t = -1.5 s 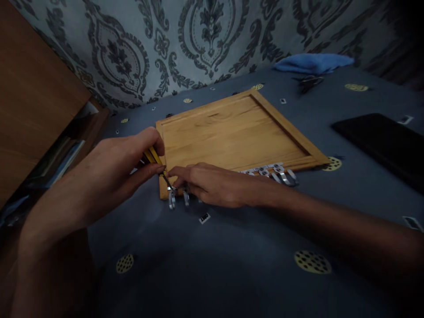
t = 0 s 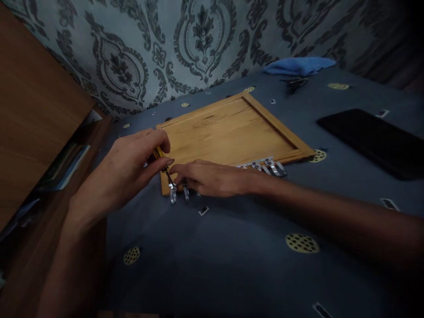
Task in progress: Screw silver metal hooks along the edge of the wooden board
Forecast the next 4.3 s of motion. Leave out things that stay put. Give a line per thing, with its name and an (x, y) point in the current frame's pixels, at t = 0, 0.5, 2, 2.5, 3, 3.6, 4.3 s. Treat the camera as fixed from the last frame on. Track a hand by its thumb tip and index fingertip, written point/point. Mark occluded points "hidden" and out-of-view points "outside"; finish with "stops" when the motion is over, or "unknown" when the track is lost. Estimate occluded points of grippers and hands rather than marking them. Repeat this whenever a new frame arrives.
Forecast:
left hand: (170, 158)/(164, 158) (170, 161)/(166, 160) (171, 166)/(166, 166) (169, 166)/(166, 166) (180, 148)/(177, 156) (165, 163)/(164, 160) (170, 157)/(163, 157)

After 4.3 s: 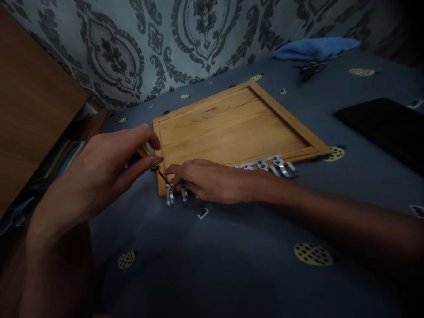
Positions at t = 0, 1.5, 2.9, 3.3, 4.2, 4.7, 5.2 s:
yellow and black screwdriver: (151, 161) (150, 162) (160, 162) (159, 163) (150, 163) (145, 159) (149, 162)
left hand: (162, 157)/(156, 156) (157, 159)/(162, 156) (177, 115)/(177, 138) (175, 129)/(178, 140) (162, 165)/(163, 159) (158, 160)/(160, 154) (161, 164)/(163, 161)
right hand: (184, 185)/(174, 190) (185, 186)/(165, 186) (186, 187)/(175, 193) (187, 185)/(167, 189) (186, 186)/(171, 192) (188, 184)/(164, 184) (186, 185)/(169, 191)

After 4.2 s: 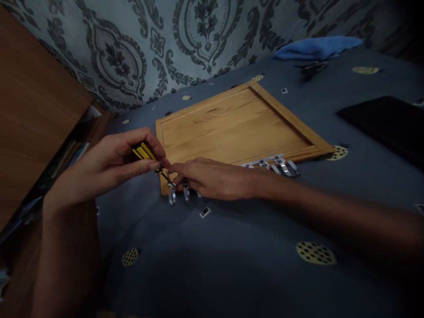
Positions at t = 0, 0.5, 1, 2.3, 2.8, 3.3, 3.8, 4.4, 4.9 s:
yellow and black screwdriver: (153, 162) (148, 158) (152, 162) (153, 160) (152, 160) (141, 141) (147, 138) (148, 152) (152, 154)
left hand: (164, 164)/(165, 159) (161, 159)/(162, 154) (163, 163)/(166, 160) (158, 160)/(162, 156) (156, 162)/(162, 158) (149, 137)/(144, 131) (162, 131)/(147, 117) (151, 148)/(156, 134) (154, 152)/(160, 140)
right hand: (188, 185)/(173, 192) (190, 183)/(166, 184) (188, 184)/(172, 190) (190, 184)/(167, 182) (192, 183)/(169, 184) (183, 160)/(162, 158) (174, 164)/(156, 150) (173, 177)/(159, 171) (178, 179)/(160, 171)

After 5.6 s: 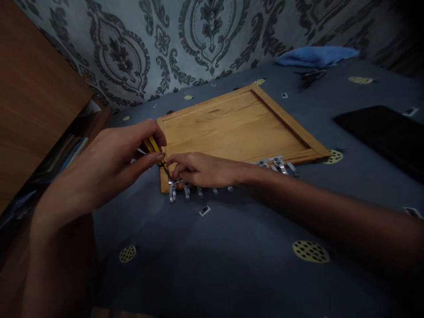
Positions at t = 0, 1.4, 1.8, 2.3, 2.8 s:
yellow and black screwdriver: (157, 153) (145, 156) (151, 157) (146, 141) (198, 145)
left hand: (162, 156)/(163, 152) (145, 157)/(141, 150) (155, 158)/(150, 156) (146, 143)/(141, 131) (198, 143)/(189, 143)
right hand: (180, 178)/(161, 171) (186, 171)/(163, 162) (189, 175)/(163, 168) (188, 135)/(160, 123) outside

